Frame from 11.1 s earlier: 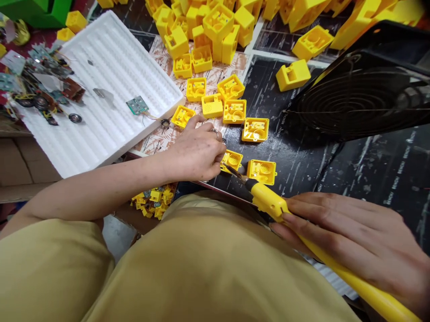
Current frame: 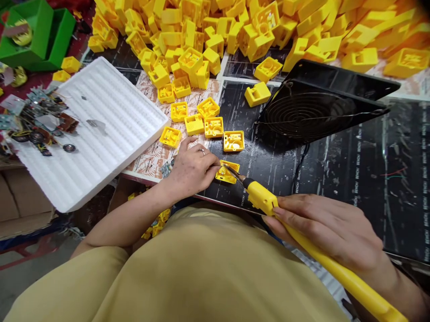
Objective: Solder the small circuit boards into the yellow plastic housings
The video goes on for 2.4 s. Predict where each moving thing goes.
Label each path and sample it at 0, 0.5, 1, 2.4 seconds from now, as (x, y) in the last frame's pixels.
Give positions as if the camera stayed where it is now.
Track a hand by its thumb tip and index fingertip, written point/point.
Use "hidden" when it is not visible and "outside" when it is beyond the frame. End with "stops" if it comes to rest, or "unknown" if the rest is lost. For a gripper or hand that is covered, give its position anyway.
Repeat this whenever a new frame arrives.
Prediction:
yellow soldering iron: (277, 212) (294, 213) hidden (260, 164)
yellow plastic housing: (234, 140) (234, 140) (234, 140) (246, 178)
small green circuit board with speaker: (167, 167) (167, 170) (178, 156) hidden
left hand: (217, 163)/(215, 168) (216, 164)/(214, 168) (192, 162)/(192, 148) (203, 139)/(204, 120)
right hand: (269, 215)/(274, 220) (291, 218)/(291, 215) unknown

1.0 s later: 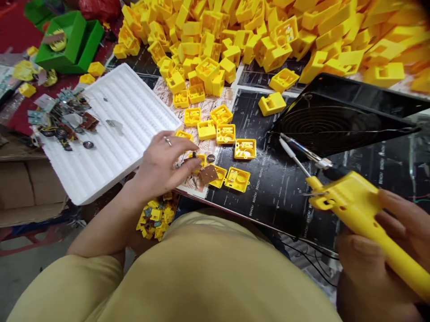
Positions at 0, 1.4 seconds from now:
yellow plastic housing: (245, 149) (256, 187)
left hand: (203, 166)/(204, 153) (214, 144)/(216, 125)

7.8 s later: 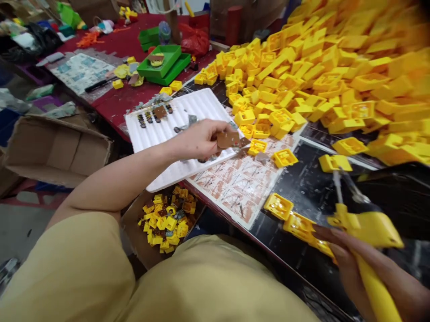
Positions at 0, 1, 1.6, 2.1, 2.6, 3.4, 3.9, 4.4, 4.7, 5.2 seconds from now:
yellow soldering iron: hidden (334, 214) (322, 209) outside (416, 309) (360, 295) (365, 296) (371, 297) (382, 297) hidden
bunch of wired circuit boards: (191, 128) (201, 132) stops
small green circuit board with speaker: hidden (285, 199) (243, 198) hidden hidden hidden hidden hidden hidden (254, 210)
left hand: (224, 149)/(234, 145) (286, 190)/(278, 190) (270, 196)/(267, 189) (260, 207)/(261, 209) (263, 204)/(264, 206) (259, 208)/(258, 212) (262, 208)/(255, 209) (263, 208)/(255, 209) (263, 208)/(255, 208) (265, 201)/(262, 201)

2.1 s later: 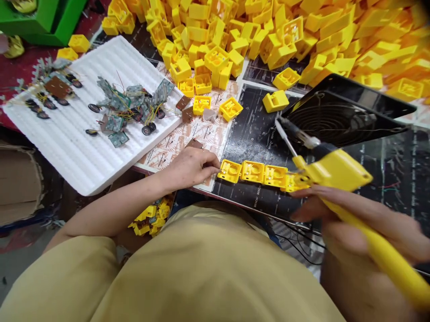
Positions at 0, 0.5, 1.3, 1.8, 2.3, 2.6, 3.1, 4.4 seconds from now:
yellow soldering iron: (339, 197) (326, 207) (291, 213) (294, 213) (298, 212) (305, 210) hidden (283, 213)
right hand: (303, 209)/(297, 194) (317, 206)/(347, 185) (280, 217)/(291, 219) unknown

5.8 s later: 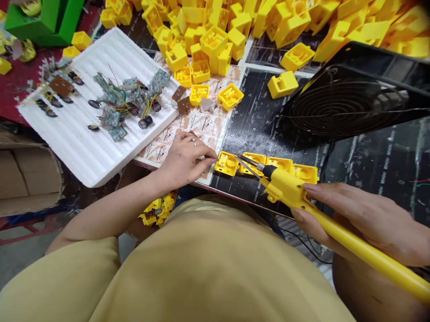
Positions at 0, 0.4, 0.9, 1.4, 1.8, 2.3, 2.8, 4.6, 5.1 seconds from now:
yellow soldering iron: (302, 202) (291, 202) (297, 200) (325, 190) (271, 156) (268, 137) (253, 139) (278, 194) (303, 200)
yellow plastic housing: (253, 164) (253, 164) (253, 164) (253, 164) (251, 163) (243, 147) (233, 149) (236, 151) (236, 151)
yellow plastic housing: (227, 164) (227, 164) (227, 164) (228, 164) (226, 172) (224, 177) stops
left hand: (212, 157)/(213, 161) (215, 156)/(214, 158) (216, 155)/(215, 157) (216, 157)/(215, 154) (223, 180)/(226, 158) (185, 143)/(195, 147) (193, 146)/(200, 141) (220, 147)/(220, 150) (220, 146)/(221, 149)
right hand: (297, 208)/(300, 189) (283, 208)/(291, 204) (287, 209)/(293, 212) (288, 204)/(311, 166) (256, 172)/(252, 160) (240, 158)/(241, 138) (239, 160)/(236, 143) (268, 208)/(277, 209) (283, 207)/(289, 206)

